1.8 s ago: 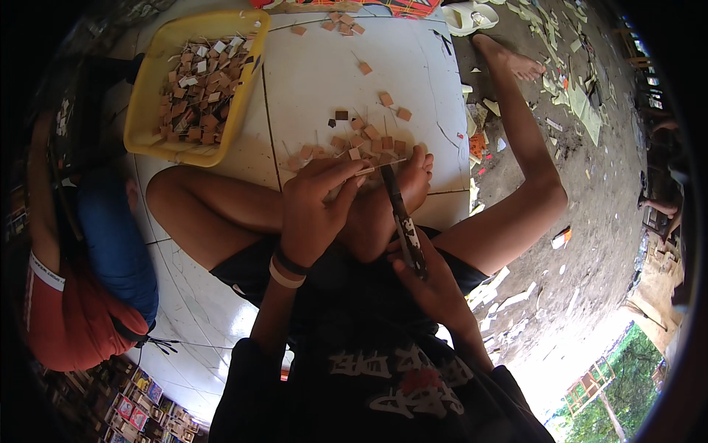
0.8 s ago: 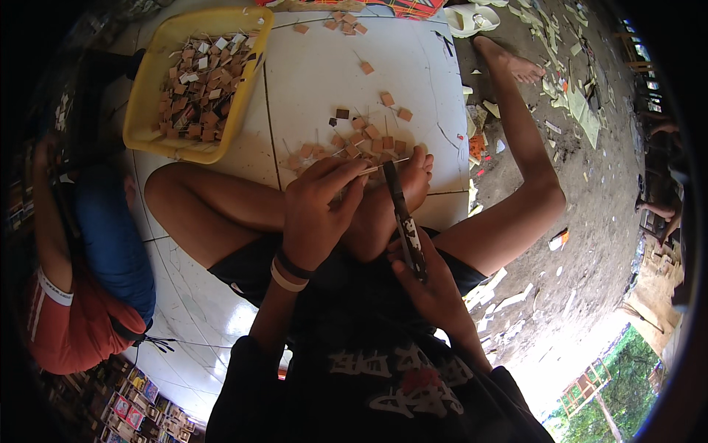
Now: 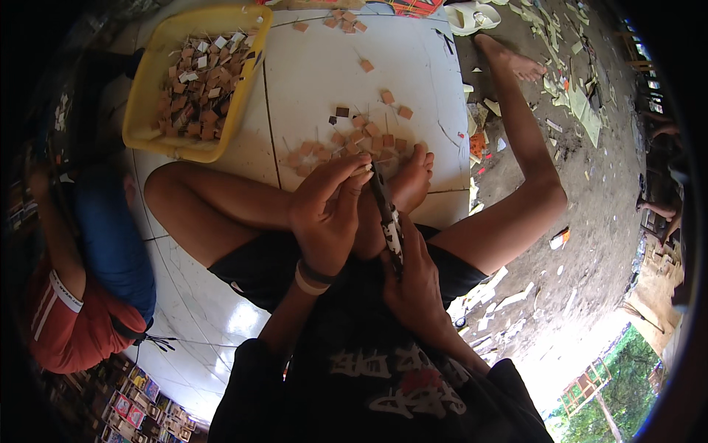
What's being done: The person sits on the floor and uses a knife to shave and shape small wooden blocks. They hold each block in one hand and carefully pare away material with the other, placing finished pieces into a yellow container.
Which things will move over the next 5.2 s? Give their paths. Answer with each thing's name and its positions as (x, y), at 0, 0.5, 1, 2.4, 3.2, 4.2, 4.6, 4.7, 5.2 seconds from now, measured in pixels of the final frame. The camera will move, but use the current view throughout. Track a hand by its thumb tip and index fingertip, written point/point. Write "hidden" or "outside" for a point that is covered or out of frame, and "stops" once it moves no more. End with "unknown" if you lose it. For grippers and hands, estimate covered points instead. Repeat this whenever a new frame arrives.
dark pliers with worn white handles: (388, 218) (403, 222) (396, 226) (404, 231) (406, 232) (430, 219) (423, 221) (420, 220) (411, 216)
small square wooden tile with wire: (366, 167) (344, 158) (346, 159) (372, 173) (376, 176) (351, 66) hidden hidden hidden
small square wooden tile with wire: hidden hidden hidden hidden hidden hidden (356, 136) (357, 134) (365, 157)
left hand: (361, 173)/(361, 155) (343, 160)/(348, 149) (347, 164)/(348, 151) (369, 172)/(372, 162) (373, 184)/(374, 166) (350, 144)/(346, 125) (352, 144)/(354, 128) (355, 144)/(355, 132) (367, 158)/(369, 149)
right hand: (390, 259)/(405, 210) (398, 263)/(409, 210) (386, 271)/(399, 223) (415, 285)/(390, 245) (414, 288)/(389, 249) (414, 254)/(420, 228) (408, 256)/(411, 236) (406, 256)/(408, 236) (395, 263)/(405, 214)

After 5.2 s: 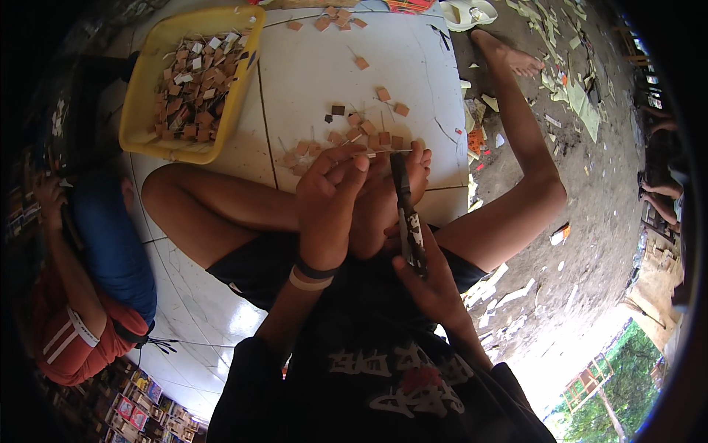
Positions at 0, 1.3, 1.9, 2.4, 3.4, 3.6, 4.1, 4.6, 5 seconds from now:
dark pliers with worn white handles: (408, 214) (400, 218) (404, 221) (414, 218) (408, 225) (408, 225) (406, 226) (405, 228) (408, 232)
small square wooden tile with wire: (361, 155) (368, 165) (382, 181) (352, 153) (352, 162) (344, 156) (352, 163) (350, 162) (358, 168)
left hand: (362, 156)/(365, 148) (370, 171)/(367, 151) (379, 182)/(378, 166) (353, 155)/(355, 143) (356, 163)/(356, 151) (346, 159)/(348, 147) (355, 165)/(356, 152) (355, 166)/(356, 151) (373, 174)/(371, 154)
right hand: (393, 262)/(402, 213) (385, 270)/(386, 227) (401, 266)/(414, 211) (399, 258)/(423, 203) (397, 270)/(411, 214) (396, 272)/(411, 215) (395, 273)/(411, 214) (393, 274)/(410, 219) (396, 276)/(412, 222)

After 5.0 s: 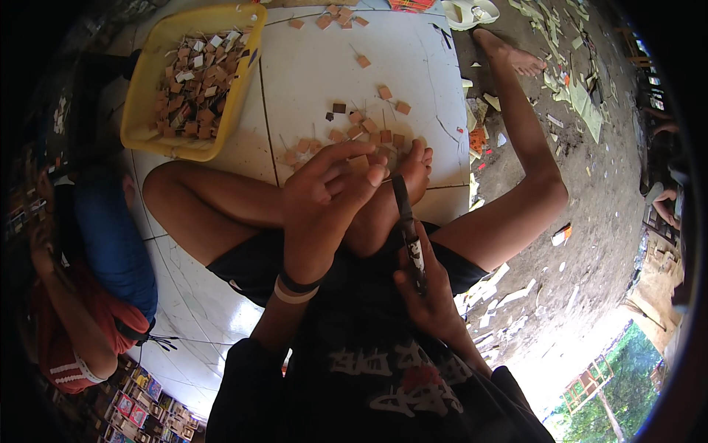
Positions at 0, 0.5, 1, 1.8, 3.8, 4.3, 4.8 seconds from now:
dark pliers with worn white handles: (408, 230) (403, 243) (408, 229) (406, 232) (401, 219) (401, 217) (399, 223)
small square wooden tile with wire: (358, 165) (353, 173) (362, 168) (374, 180) hidden hidden hidden
left hand: (374, 171)/(371, 151) (377, 192)/(380, 168) (369, 179)/(368, 169) (379, 194)/(380, 175) (345, 162)/(344, 151) (353, 167)/(350, 155) (367, 176)/(366, 157)
right hand: (396, 275)/(413, 221) (413, 304)/(386, 288) (409, 273)/(394, 243) (410, 291)/(392, 247) (388, 264)/(400, 215) (386, 262)/(403, 212) (384, 274)/(390, 225)

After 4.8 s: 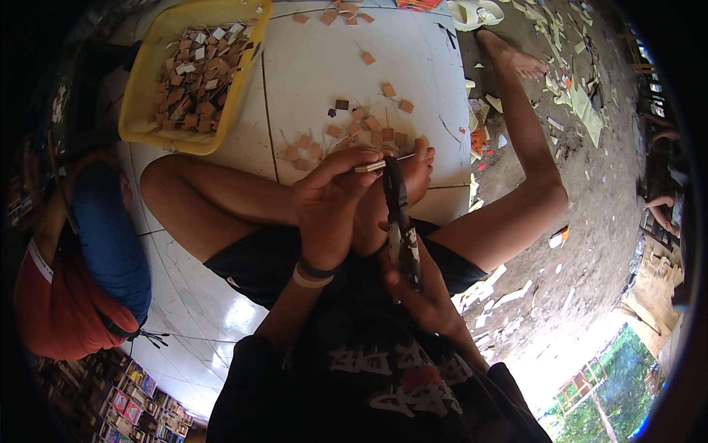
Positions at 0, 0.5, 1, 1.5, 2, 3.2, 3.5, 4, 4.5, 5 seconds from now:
dark pliers with worn white handles: (400, 221) (387, 214) (405, 216) (394, 222) (401, 220) (402, 225) (399, 232) (407, 226) stops
small square wooden tile with wire: (368, 167) (354, 155) (346, 158) (345, 159) (354, 159) (351, 165) (361, 157) (371, 163) (379, 172) (378, 178)
left hand: (371, 173)/(370, 154) (347, 162)/(343, 143) (348, 162)/(347, 143) (343, 164)/(348, 150) (349, 161)/(352, 151) (382, 177)/(382, 152) (372, 169)/(373, 153) (370, 176)/(371, 154) (377, 187)/(379, 162) (378, 190)/(383, 170)
right hand: (385, 273)/(391, 223) (385, 252)/(404, 202) (394, 259)/(409, 204) (380, 264)/(398, 214) (388, 261)/(404, 213) (390, 276)/(388, 237) (400, 287)/(375, 260) (410, 279)/(390, 247) (405, 283)/(389, 250) (395, 287)/(386, 252)

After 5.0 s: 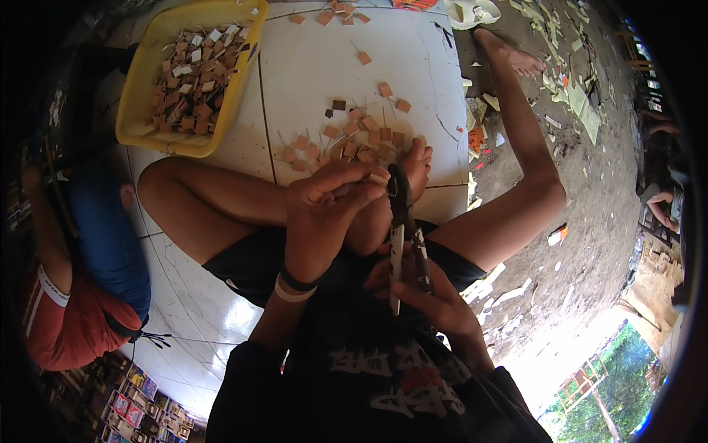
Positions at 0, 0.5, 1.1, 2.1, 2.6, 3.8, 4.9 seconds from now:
dark pliers with worn white handles: (405, 227) (413, 222) (435, 212) (396, 222) (398, 220) (403, 223) (407, 229)
small square wooden tile with wire: (376, 178) (373, 199) hidden hidden hidden hidden hidden
small square wooden tile with wire: (288, 154) (288, 154) (285, 156) (355, 171) (356, 168) (347, 168) (358, 169)
left hand: (376, 191)/(381, 171) (373, 205)/(377, 191) (287, 155)/(284, 136) (357, 177)/(358, 158) (359, 176)/(357, 155) (350, 175)/(348, 149) (357, 170)/(356, 157)
right hand: (394, 287)/(385, 252) (407, 255)/(419, 224) (418, 243)/(420, 227) (386, 270)/(389, 229) (386, 273)/(389, 228) (395, 267)/(405, 210) (402, 274)/(395, 237)

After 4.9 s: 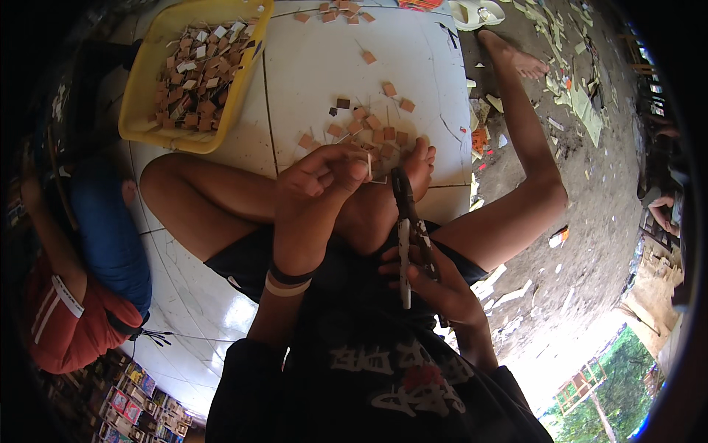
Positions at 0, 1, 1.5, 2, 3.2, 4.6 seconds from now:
dark pliers with worn white handles: (410, 228) (408, 229) (429, 215) (428, 213) (401, 216) (414, 210)
small square wooden tile with wire: (364, 166) (379, 176) hidden hidden hidden hidden
small square wooden tile with wire: (300, 164) (300, 164) (300, 164) (303, 148) (362, 160) (350, 152)
left hand: (362, 169)/(361, 155) (379, 192)/(383, 171) (361, 195)/(359, 185) (302, 144)/(303, 123) (362, 169)/(354, 154) (349, 163)/(345, 137)
right hand: (405, 273)/(397, 236) (402, 286)/(389, 256) (411, 248)/(421, 227) (412, 248)/(418, 223) (388, 264)/(397, 216) (402, 250)/(419, 198)

